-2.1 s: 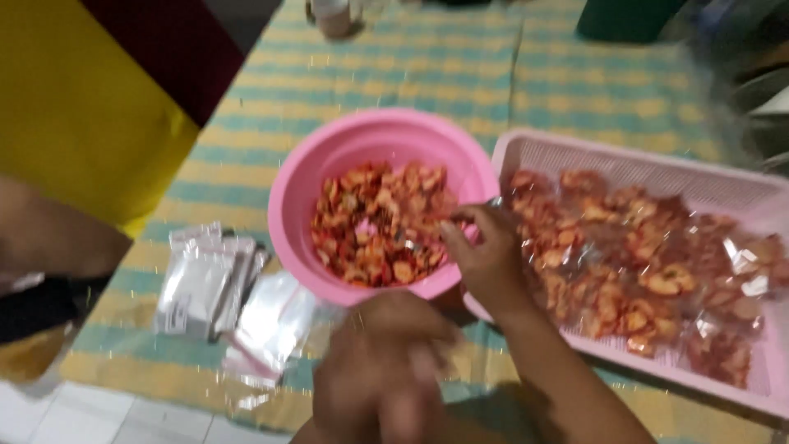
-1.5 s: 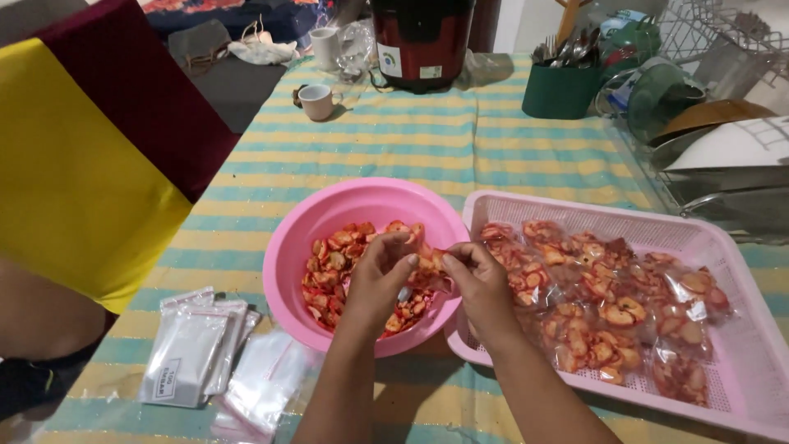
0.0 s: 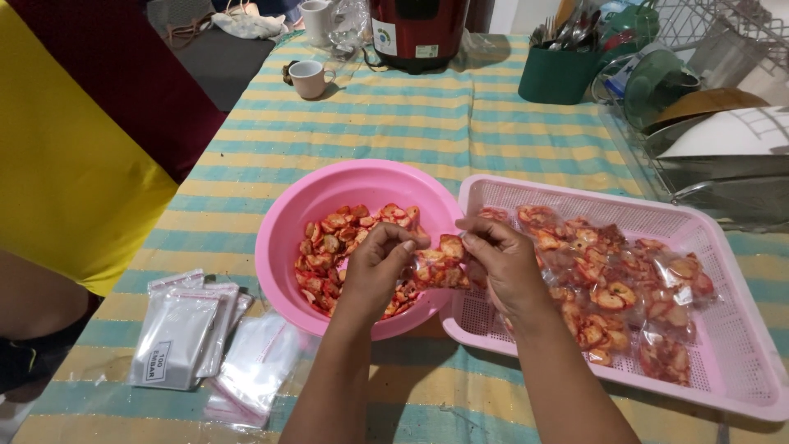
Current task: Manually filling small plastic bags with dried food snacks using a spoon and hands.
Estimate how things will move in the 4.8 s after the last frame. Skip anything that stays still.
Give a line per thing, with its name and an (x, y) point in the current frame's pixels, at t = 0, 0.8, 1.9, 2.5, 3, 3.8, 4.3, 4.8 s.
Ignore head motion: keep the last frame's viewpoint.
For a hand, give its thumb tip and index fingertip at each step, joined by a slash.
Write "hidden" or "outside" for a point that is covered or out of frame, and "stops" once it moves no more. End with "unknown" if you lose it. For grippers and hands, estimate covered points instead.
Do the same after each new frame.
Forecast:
small clear plastic snack bag: (440, 264) (441, 270) (443, 269) (443, 266) (439, 251) (429, 244) stops
left hand: (410, 242)/(412, 240) (407, 246)/(412, 235) (403, 261)/(422, 255) (424, 261)/(423, 256) (437, 272)/(414, 239) (430, 263)/(402, 231) (423, 259)/(401, 226) (417, 254)/(406, 219)
right hand: (459, 239)/(458, 223) (463, 249)/(457, 236) (468, 254)/(465, 249) (464, 250)/(463, 257) (484, 227)/(476, 211) (458, 246)/(466, 249) stops

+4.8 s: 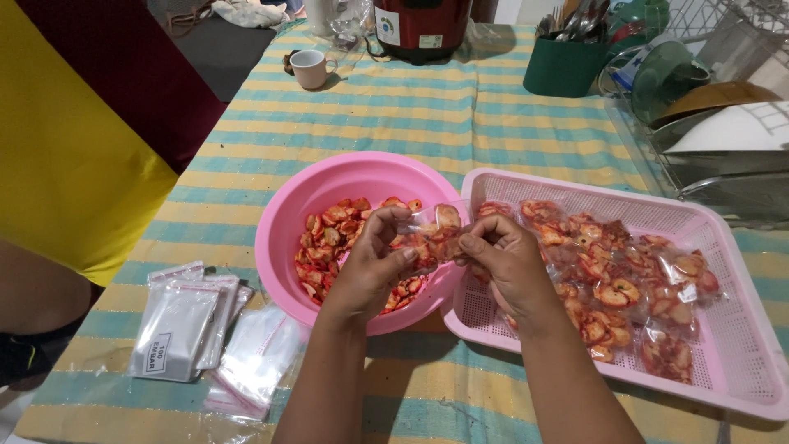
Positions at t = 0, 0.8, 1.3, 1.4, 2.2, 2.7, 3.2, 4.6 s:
small clear plastic snack bag: (432, 238) (437, 242) (439, 242) (439, 241) (439, 241) (440, 242) (508, 218) hidden
left hand: (417, 247)/(406, 211) (419, 252)/(405, 198) (416, 253)/(404, 201) (414, 253)/(402, 202) (414, 253)/(407, 203) (433, 262)/(414, 200) (380, 221)/(342, 191) (311, 369)/(294, 345)
right hand: (464, 236)/(471, 239) (449, 248)/(454, 215) (459, 248)/(453, 225) (463, 250)/(455, 226) (463, 248)/(454, 223) (461, 251)/(455, 229) (529, 233)/(521, 212) (556, 398)/(561, 374)

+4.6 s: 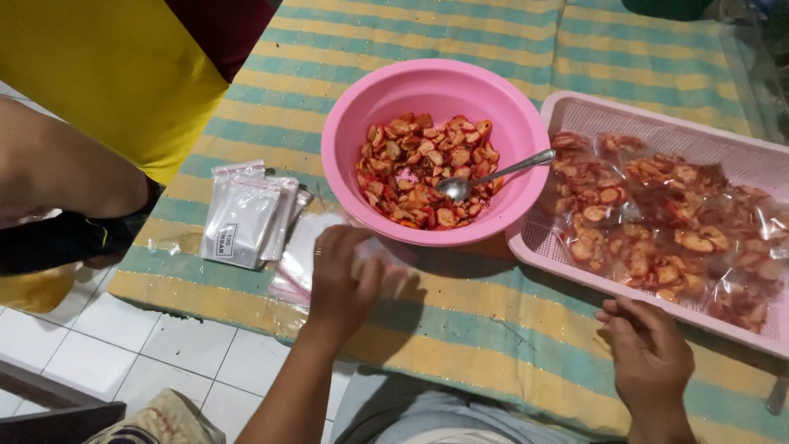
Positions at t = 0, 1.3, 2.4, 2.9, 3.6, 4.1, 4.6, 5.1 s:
small clear plastic snack bag: (376, 261) (472, 292) (456, 283) (470, 292) (442, 278) (428, 280) (474, 292) (482, 287)
left hand: (378, 257)/(367, 231) (461, 301)/(468, 292) (448, 289)/(441, 287) (462, 297)/(448, 302) (373, 267)/(393, 275) (349, 268)/(362, 283) (454, 288)/(458, 274) (455, 278)/(453, 271)
right hand: (613, 321)/(624, 300) (494, 297)/(489, 285) (485, 301)/(492, 264) (497, 303)/(497, 280) (547, 278)/(547, 267) (519, 295)/(514, 261) (511, 292)/(506, 280) (521, 282)/(525, 252)

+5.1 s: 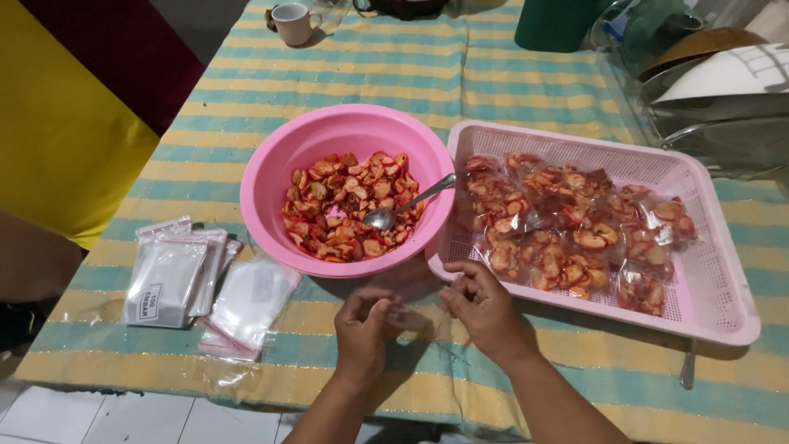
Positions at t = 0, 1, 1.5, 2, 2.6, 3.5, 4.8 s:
small clear plastic snack bag: (413, 308) (405, 317) (408, 307) (399, 299) (410, 291) (310, 203) (296, 212)
metal spoon: (408, 205) (408, 205) (408, 205) (408, 205) (408, 205) (408, 205) (365, 235)
left hand: (387, 304)/(386, 297) (408, 320)/(399, 304) (416, 317)/(411, 282) (401, 337)/(370, 264) (416, 303)/(405, 266) (267, 197)/(263, 185) (254, 212)/(255, 200)
right hand: (446, 297)/(446, 268) (445, 347)/(410, 300) (434, 355)/(420, 282) (421, 330)/(406, 313) (432, 335)/(403, 318) (438, 257)/(432, 218) (400, 240)/(380, 238)

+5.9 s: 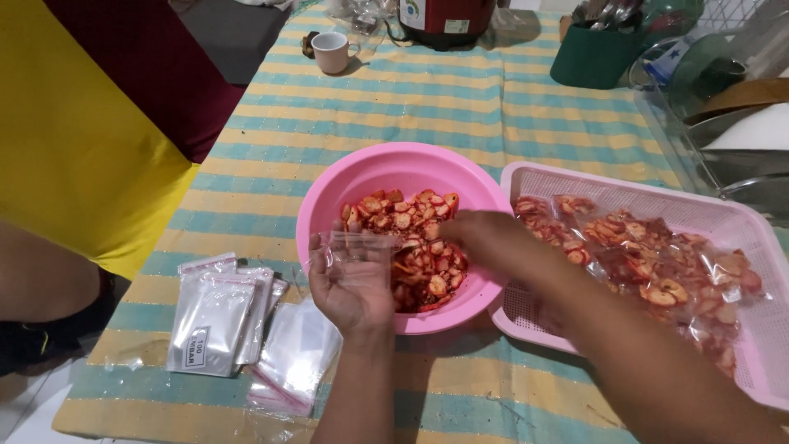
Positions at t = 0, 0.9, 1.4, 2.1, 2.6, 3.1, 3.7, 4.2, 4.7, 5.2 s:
metal spoon: (419, 243) (436, 214) (398, 204) (440, 257) (435, 222) (428, 256) (416, 258) (415, 261) (420, 275) (444, 254)
right hand: (453, 235)/(441, 245) (478, 215)/(468, 213) (424, 205)/(409, 204) (484, 243)/(473, 245) (465, 234)/(458, 232) (455, 260)/(450, 258) (440, 262)/(434, 266) (440, 265)/(429, 263) (447, 277)/(438, 278) (487, 255)/(476, 255)

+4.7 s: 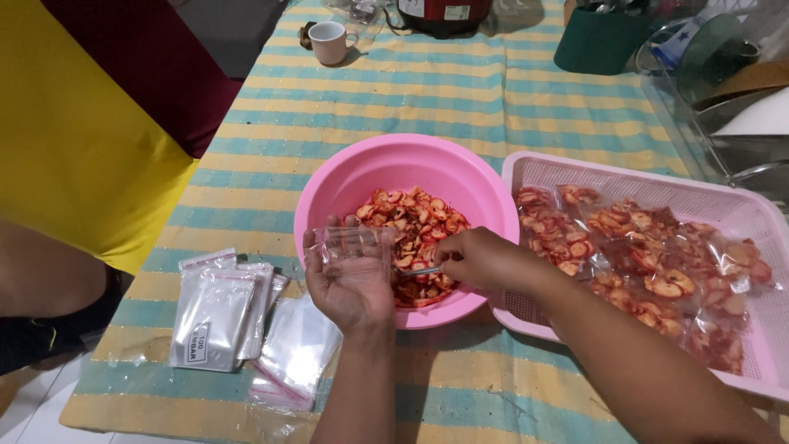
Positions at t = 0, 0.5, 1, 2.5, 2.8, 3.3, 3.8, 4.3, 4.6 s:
small clear plastic snack bag: (351, 249) (355, 245) (358, 244) (351, 247) (351, 247) (353, 247) (366, 245) (372, 234) (369, 237)
metal spoon: (420, 270) (444, 248) (463, 241) (438, 281) (443, 281) (470, 244) (418, 240) (415, 205) (415, 233)
left hand: (314, 252)/(309, 236) (313, 249)/(308, 239) (315, 249)/(310, 235) (313, 250)/(307, 245) (314, 250)/(307, 244) (315, 252)/(303, 234) (312, 248)/(314, 227) (346, 235)/(327, 219) (350, 241)/(329, 221)
right hand: (447, 272)/(439, 274) (487, 249)/(477, 249) (523, 235)/(512, 242) (466, 278)/(472, 284) (479, 277)/(478, 282) (527, 244)/(520, 248) (470, 232)/(461, 242) (472, 211)/(467, 213) (459, 234)/(471, 242)

